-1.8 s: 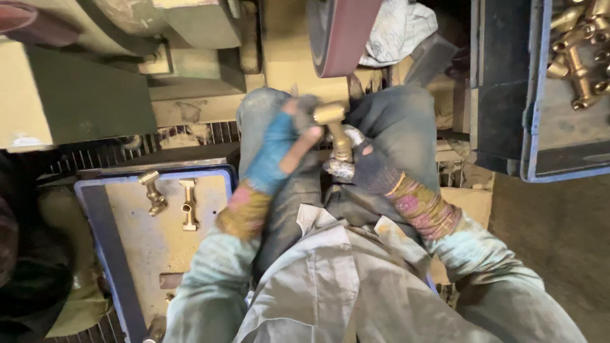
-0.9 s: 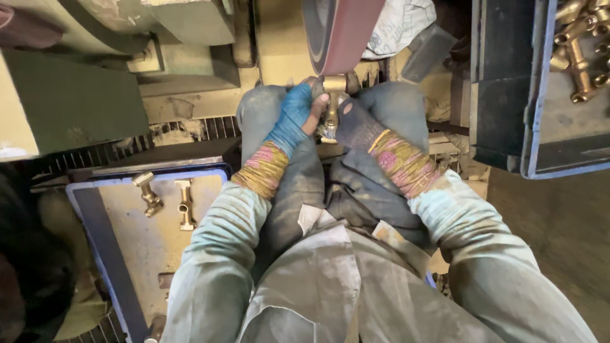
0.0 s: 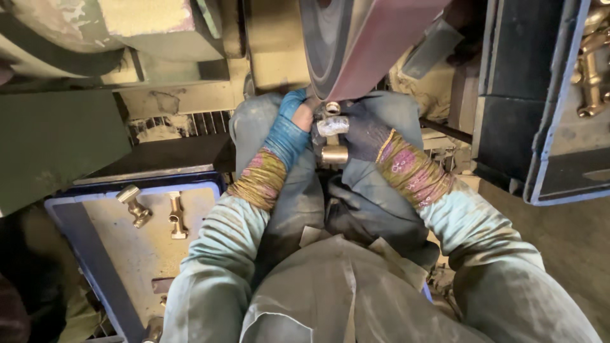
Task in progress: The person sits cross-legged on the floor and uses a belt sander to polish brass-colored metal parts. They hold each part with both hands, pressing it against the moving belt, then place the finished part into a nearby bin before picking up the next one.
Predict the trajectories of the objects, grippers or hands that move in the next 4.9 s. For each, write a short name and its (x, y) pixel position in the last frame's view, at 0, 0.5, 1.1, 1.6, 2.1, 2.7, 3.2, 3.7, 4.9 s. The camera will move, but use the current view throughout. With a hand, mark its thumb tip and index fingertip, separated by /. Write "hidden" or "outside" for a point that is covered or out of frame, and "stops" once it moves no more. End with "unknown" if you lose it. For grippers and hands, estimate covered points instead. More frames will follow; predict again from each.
brass pipe fitting with T-shaped ends: (332, 114) (327, 145) (328, 142) (325, 115) (333, 188) (337, 158) (328, 147) (325, 131) (326, 142)
small grey rag: (312, 108) (311, 110) (308, 109) (307, 100) (300, 164) (298, 134) (306, 121) (304, 101) (312, 115)
left hand: (323, 96)/(329, 92) (321, 115)/(329, 103) (316, 111)/(321, 107) (316, 105)/(321, 99) (330, 180)/(319, 150) (309, 141)/(309, 122) (317, 126)/(320, 109) (315, 98)/(322, 101) (322, 116)/(324, 105)
right hand: (321, 128)/(317, 124) (320, 156)/(315, 145) (319, 157)/(314, 143) (321, 144)/(316, 131) (343, 205)/(341, 187) (344, 157)/(346, 141) (324, 156)/(324, 140) (314, 143)/(314, 128) (314, 152)/(316, 136)

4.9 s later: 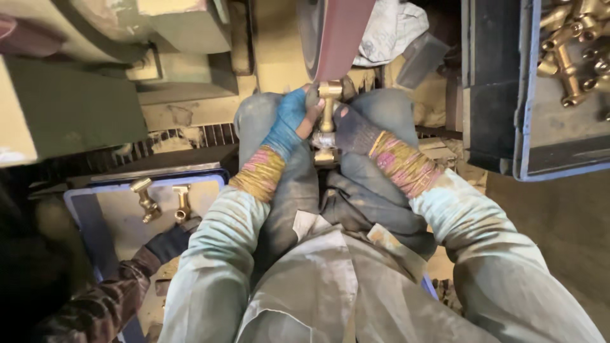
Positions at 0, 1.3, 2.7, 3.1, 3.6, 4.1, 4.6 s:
brass pipe fitting with T-shaped ends: (327, 124) (344, 152) (359, 70) (359, 73) (370, 103) (364, 78) (356, 59)
small grey rag: (313, 97) (287, 127) (320, 124) (314, 124) (312, 108) (311, 112) (320, 120)
left hand: (323, 98)/(324, 88) (296, 137)/(301, 124) (332, 87)/(331, 89) (332, 84)/(328, 93) (334, 117)/(325, 104) (331, 119)/(330, 106) (333, 89)/(328, 96)
right hand: (315, 134)/(317, 120) (362, 153)/(342, 133) (339, 53)/(341, 34) (354, 102)/(358, 83) (355, 119)/(365, 97) (355, 83)/(370, 55) (341, 55)/(349, 28)

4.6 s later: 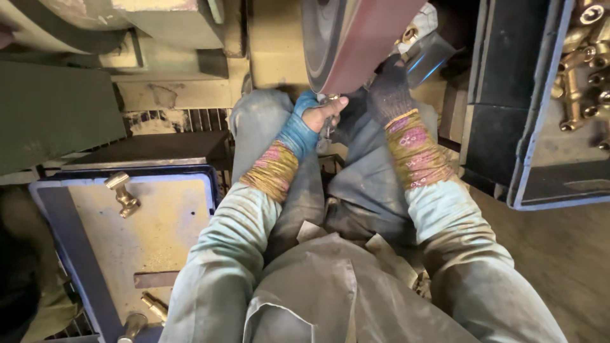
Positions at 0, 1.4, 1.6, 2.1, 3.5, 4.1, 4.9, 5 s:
brass pipe fitting with T-shaped ends: (370, 71) (353, 227) (358, 254) (389, 138) (367, 92) (391, 169) (365, 73) (358, 75)
small grey rag: (327, 131) (317, 144) (314, 165) (319, 134) (318, 118) (317, 164) (325, 136) (324, 134)
left hand: (343, 101)/(336, 108) (327, 173)/(322, 159) (323, 186)/(325, 176) (338, 150)/(337, 135) (339, 102)/(335, 101) (332, 136)/(339, 145) (341, 100)/(336, 105) (341, 98)/(336, 103)
right hand: (354, 65)/(365, 38) (359, 199)/(358, 166) (357, 213)/(356, 179) (395, 108)/(386, 93) (352, 105)/(364, 90) (391, 144)/(392, 125) (355, 61)/(362, 41) (348, 52)/(354, 33)

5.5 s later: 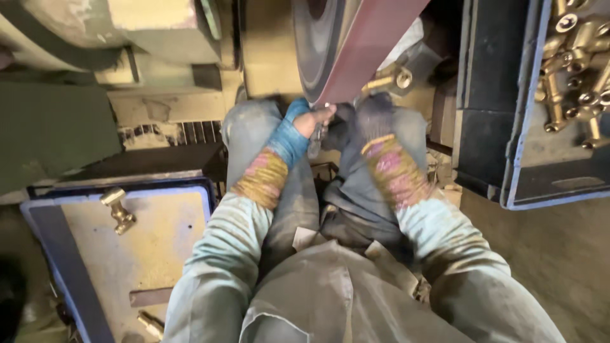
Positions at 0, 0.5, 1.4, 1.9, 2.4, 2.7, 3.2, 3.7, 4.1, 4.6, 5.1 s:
brass pipe fitting with T-shaped ends: (370, 88) (361, 129) (129, 194) hidden hidden hidden (144, 251) stops
brass pipe fitting with T-shaped ends: hidden hidden hidden hidden hidden outside (329, 201) (326, 201) (316, 154) (320, 156) (312, 152)
small grey rag: (315, 141) (308, 138) (141, 208) (223, 187) (220, 174) (221, 154) (300, 173) (304, 175) (300, 128) (303, 133) (301, 127)
left hand: (334, 107)/(329, 113) (324, 129)/(326, 123) (160, 201)/(146, 203) (223, 179)/(221, 169) (236, 175)/(220, 161) (233, 152)/(229, 141) (328, 189)/(319, 164) (314, 194)/(315, 163) (311, 132)/(311, 120) (316, 140)/(317, 124) (310, 131)/(309, 121)
right hand: (357, 116)/(359, 104) (342, 162)/(340, 155) (411, 191)/(435, 190) unknown

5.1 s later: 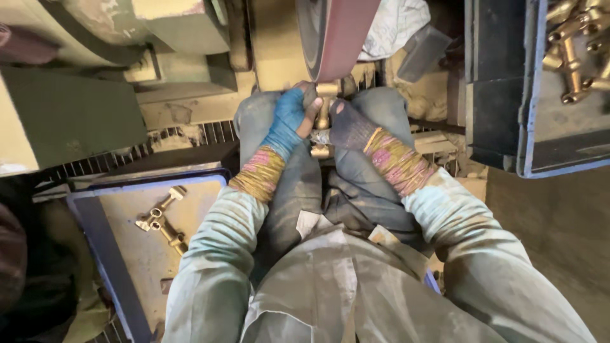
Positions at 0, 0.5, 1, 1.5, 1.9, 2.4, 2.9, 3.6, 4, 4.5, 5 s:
brass pipe fitting with T-shaped ends: (323, 121) (332, 117) (333, 91) (326, 112) (328, 121) (331, 91) (335, 168) (332, 122) (327, 91) (331, 125) (331, 124)
small grey rag: (310, 96) (315, 84) (313, 80) (308, 94) (310, 93) (311, 80) (306, 141) (311, 91) (309, 81) (310, 95) (314, 91)
left hand: (319, 100)/(318, 90) (326, 82)/(329, 82) (323, 77)/(330, 76) (318, 99)/(316, 86) (319, 93)/(315, 88) (318, 74)/(326, 75) (337, 152)/(323, 125) (320, 93)/(324, 86) (316, 74)/(325, 81) (320, 96)/(325, 89) (324, 95)/(324, 85)
right hand: (308, 132)/(310, 114) (332, 123)/(336, 111) (330, 121)/(328, 108) (316, 133)/(315, 114) (318, 129)/(317, 110) (329, 111)/(322, 90) (333, 176)/(334, 147) (321, 133)/(317, 118) (319, 106)/(316, 101) (323, 138)/(319, 126) (319, 134)/(315, 121)

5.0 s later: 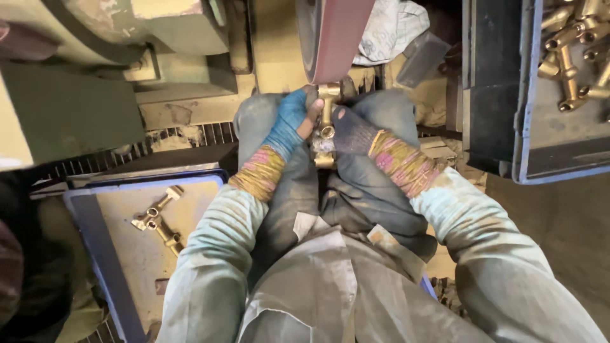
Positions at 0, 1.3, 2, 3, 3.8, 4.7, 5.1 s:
brass pipe fitting with T-shaped ends: (327, 129) (341, 160) (323, 146) (326, 103) (323, 119) (328, 120) (323, 127)
small grey rag: (311, 96) (283, 159) (304, 128) (310, 92) stops
left hand: (321, 100)/(321, 90) (298, 171)/(295, 157) (313, 134)/(312, 110) (317, 84)/(323, 85) (316, 102)/(316, 88) (316, 96)/(322, 92) (319, 100)/(321, 87)
right hand: (315, 139)/(311, 126) (314, 182)/(317, 165) (326, 152)/(325, 135) (326, 124)/(314, 113) (311, 135)/(310, 122) (315, 128)/(311, 119) (305, 134)/(301, 121)

